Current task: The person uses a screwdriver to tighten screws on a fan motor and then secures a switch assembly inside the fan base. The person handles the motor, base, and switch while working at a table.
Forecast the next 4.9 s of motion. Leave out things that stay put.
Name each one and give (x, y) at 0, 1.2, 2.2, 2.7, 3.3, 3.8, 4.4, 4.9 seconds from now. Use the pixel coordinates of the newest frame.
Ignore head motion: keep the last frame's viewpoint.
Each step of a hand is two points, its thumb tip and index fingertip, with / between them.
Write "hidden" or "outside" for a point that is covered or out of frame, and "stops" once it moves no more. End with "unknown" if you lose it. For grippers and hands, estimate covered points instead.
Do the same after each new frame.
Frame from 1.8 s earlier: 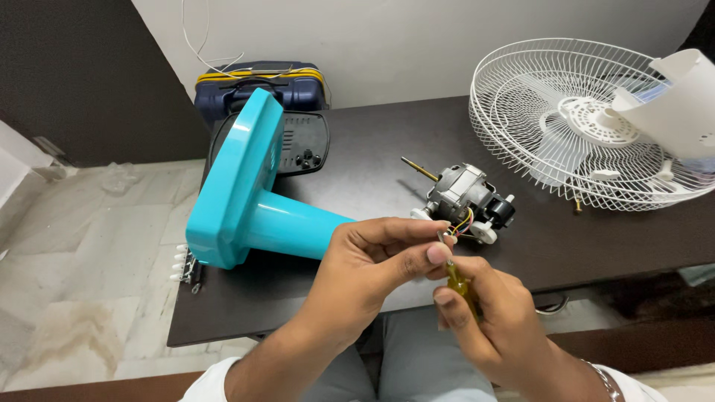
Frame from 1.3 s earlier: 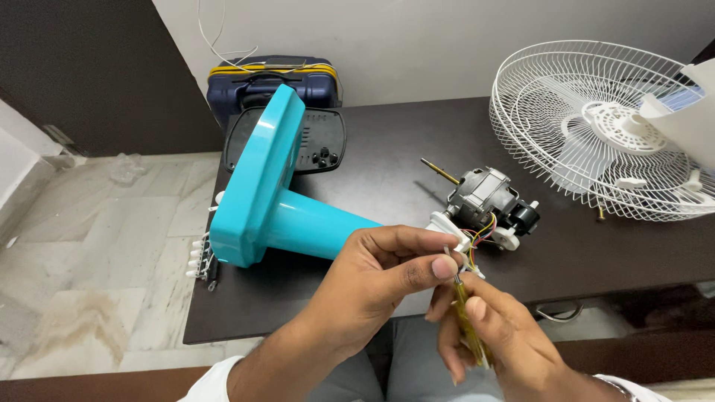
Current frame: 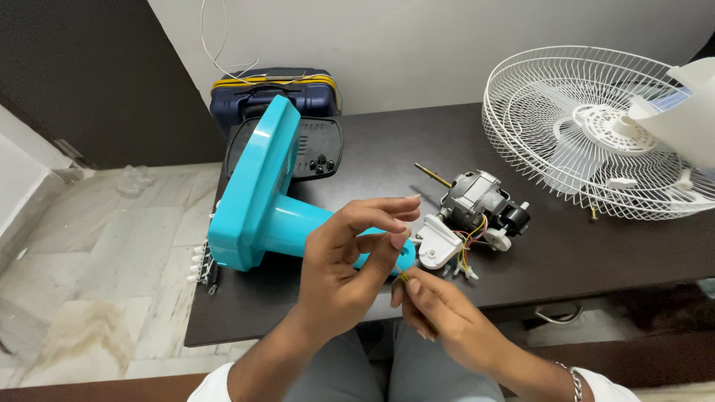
yellow-handled screwdriver: (402, 275) (536, 209) (529, 179) (534, 213) (526, 216) (528, 217) (540, 215) (541, 279)
fan motor with white bracket: (478, 201) (477, 201) (465, 184) (463, 185) (465, 185) (470, 185) (473, 189) (483, 192)
teal fan base: (271, 201) (271, 201) (281, 215) (284, 210) (284, 210) (284, 210) (283, 202) (303, 207)
left hand: (396, 241)/(399, 226) (252, 183)/(237, 155) (281, 228)/(264, 190) (397, 284)/(404, 237) (450, 270)/(444, 179) (472, 242)/(491, 179) (483, 218)/(482, 167) (498, 214)/(485, 172)
right hand: (418, 279)/(397, 307) (493, 228)/(523, 202) (492, 189)/(519, 185) (493, 229)/(517, 218) (497, 226)/(516, 226) (500, 225)/(518, 229) (513, 215)/(525, 218) (544, 258)/(516, 261)

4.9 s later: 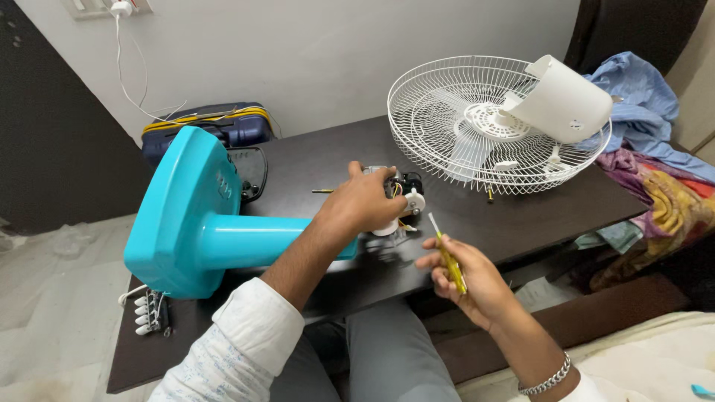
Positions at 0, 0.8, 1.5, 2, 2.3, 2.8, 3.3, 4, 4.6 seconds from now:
yellow-handled screwdriver: (449, 257) (436, 251) (435, 244) (436, 232) (428, 216) (440, 231) (445, 228) (423, 180) (471, 182)
left hand: (400, 207)/(388, 172) (403, 206)/(388, 171) (404, 204)/(385, 172) (405, 197)/(377, 167) (403, 195)/(374, 169) (409, 197)/(377, 169) (392, 223)/(388, 173) (203, 210)/(147, 153) (224, 262)/(176, 211)
right hand: (448, 239)/(428, 246) (433, 236)/(418, 238) (434, 228)/(416, 228) (433, 219)/(412, 224) (426, 219)/(419, 223) (431, 214)/(414, 223) (442, 211)/(432, 227) (393, 203)/(418, 182) (447, 189)/(460, 185)

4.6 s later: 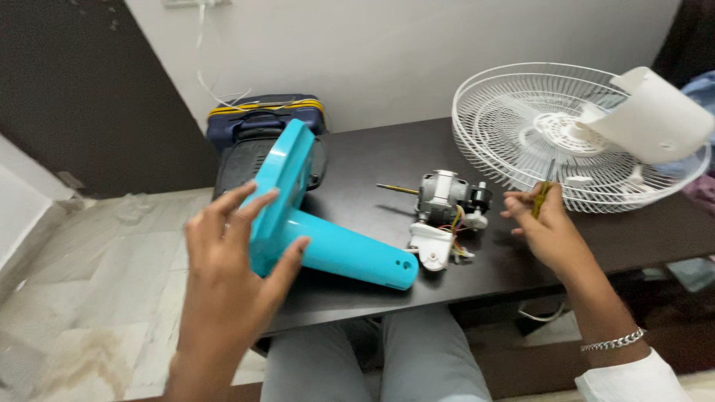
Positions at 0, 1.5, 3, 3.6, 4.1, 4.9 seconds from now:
yellow-handled screwdriver: (542, 194) (487, 245) (488, 228) (473, 214) (470, 221) (470, 213)
fan motor with white bracket: (445, 197) (433, 193) (431, 193) stops
left hand: (305, 247)/(269, 193) (461, 199)/(457, 169) (462, 201)/(446, 166) (458, 198)/(442, 164) (459, 199)/(444, 166) (456, 197)/(439, 162)
right hand: (514, 199)/(528, 196) (485, 229)/(458, 236) (485, 216)/(467, 222) (477, 217)/(477, 223) (474, 219)/(456, 223) (474, 219)/(479, 224)

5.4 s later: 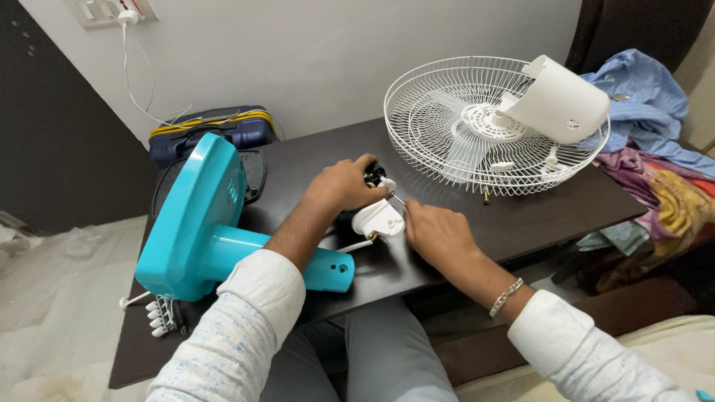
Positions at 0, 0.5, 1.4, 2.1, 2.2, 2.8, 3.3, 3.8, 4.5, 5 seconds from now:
fan motor with white bracket: (365, 188) (365, 190) (367, 192) (365, 190) (365, 190) (365, 191) (365, 190) (366, 191) (372, 203) (373, 201)
left hand: (388, 193)/(371, 162) (388, 208)/(374, 164) (387, 209)/(376, 164) (386, 206)/(373, 165) (388, 203)/(373, 163) (390, 198)/(374, 164) (389, 200)/(373, 165) (389, 200)/(374, 164) (391, 217)/(397, 177) (394, 219)/(399, 173)
right hand: (413, 216)/(415, 210) (409, 214)/(395, 207) (411, 210)/(398, 216) (404, 212)/(409, 208) (405, 212)/(411, 211) (403, 211)/(395, 215) (403, 214)/(407, 215) (402, 210)/(398, 225) (410, 236)/(422, 217) (391, 232)/(407, 226)

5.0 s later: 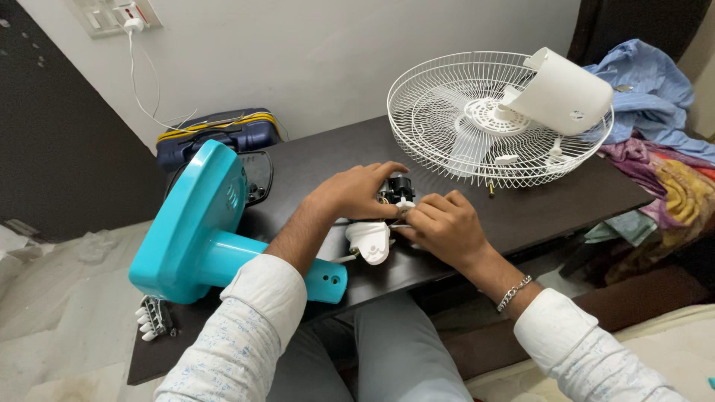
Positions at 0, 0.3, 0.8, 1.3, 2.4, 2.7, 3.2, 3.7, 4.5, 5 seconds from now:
yellow-handled screwdriver: hidden hidden hidden hidden hidden hidden hidden hidden (375, 161) (373, 145)
fan motor with white bracket: (378, 198) (382, 198) (390, 209) (382, 207) (369, 195) (362, 178) (354, 160) (353, 157) (344, 151) (330, 138)
teal fan base: (204, 238) (204, 238) (204, 238) (204, 238) (223, 241) (245, 248) (251, 234) (251, 234) (251, 234) (296, 208)
push-button switch assembly: (153, 319) (153, 319) (153, 319) (153, 319) (153, 319) (153, 319) (153, 319) (153, 319) (215, 320) (279, 287)
white cylindrical capacitor: hidden hidden hidden hidden (147, 259) (147, 259) (147, 259) (147, 259) (185, 286) (248, 275)
knotted white power cord: (136, 305) (136, 305) (136, 305) (136, 305) (136, 305) (136, 305) (148, 307) (157, 307) (163, 317) (215, 276)
left hand: (399, 214)/(404, 168) (398, 211)/(398, 174) (402, 225)/(406, 169) (375, 191)/(366, 123) (198, 307)/(194, 284) (237, 323)/(221, 305) (200, 304)/(191, 268) (155, 319)/(175, 293) (150, 360)/(153, 334) (249, 299)/(239, 266)
right hand: (396, 228)/(412, 222) (395, 230)/(413, 221) (398, 240)/(405, 193) (408, 239)/(418, 206) (376, 237)/(374, 190) (374, 215)/(365, 167) (370, 190)/(355, 148) (352, 186)/(369, 138) (358, 177)/(351, 126) (353, 147)/(326, 115)

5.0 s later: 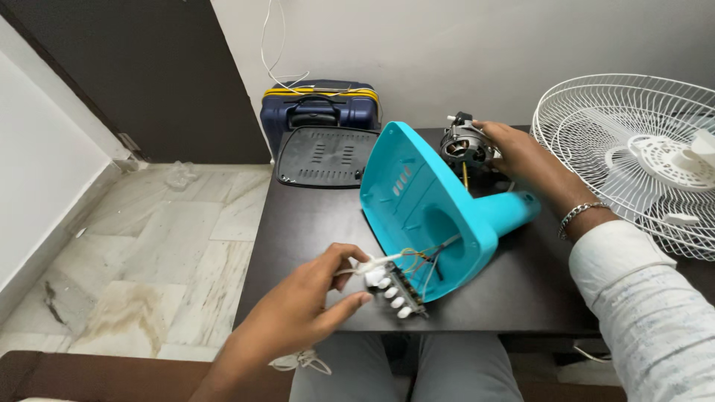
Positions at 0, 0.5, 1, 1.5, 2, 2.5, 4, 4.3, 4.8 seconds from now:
yellow-handled screwdriver: (516, 165) (524, 145) (540, 220) (594, 228) (626, 244) (610, 248) (627, 191) (656, 212) (564, 290)
fan motor with white bracket: (467, 145) (464, 140) (471, 145) (471, 145) (471, 145) (474, 146) (424, 163) (424, 166) (432, 167)
teal fan base: (433, 214) (440, 207) (451, 212) (487, 232) (507, 229) (499, 221) (506, 208) stops
push-button switch assembly: (395, 293) (414, 292) (470, 316) (470, 316) (470, 316) (470, 316) (470, 316) (470, 316) (547, 292)
white cylindrical capacitor: (374, 271) (401, 276) (422, 280) stops
knotted white power cord: (360, 268) (389, 270) (383, 223) (423, 275) stops
left hand: (371, 298)/(364, 258) (380, 282)/(396, 262) (398, 241)/(376, 146) (400, 192)/(409, 165) (429, 164)/(465, 120) (447, 150)/(478, 128) (404, 197)/(416, 144) (403, 200)/(416, 145) (437, 302)/(429, 269)
right hand: (488, 161)/(472, 119) (492, 154)/(507, 141) (510, 247)/(518, 206) (571, 243)/(593, 238) (576, 249)/(606, 229) (563, 244)/(602, 234) (568, 205)/(616, 187) (591, 222)/(634, 209) (537, 301)/(541, 278)

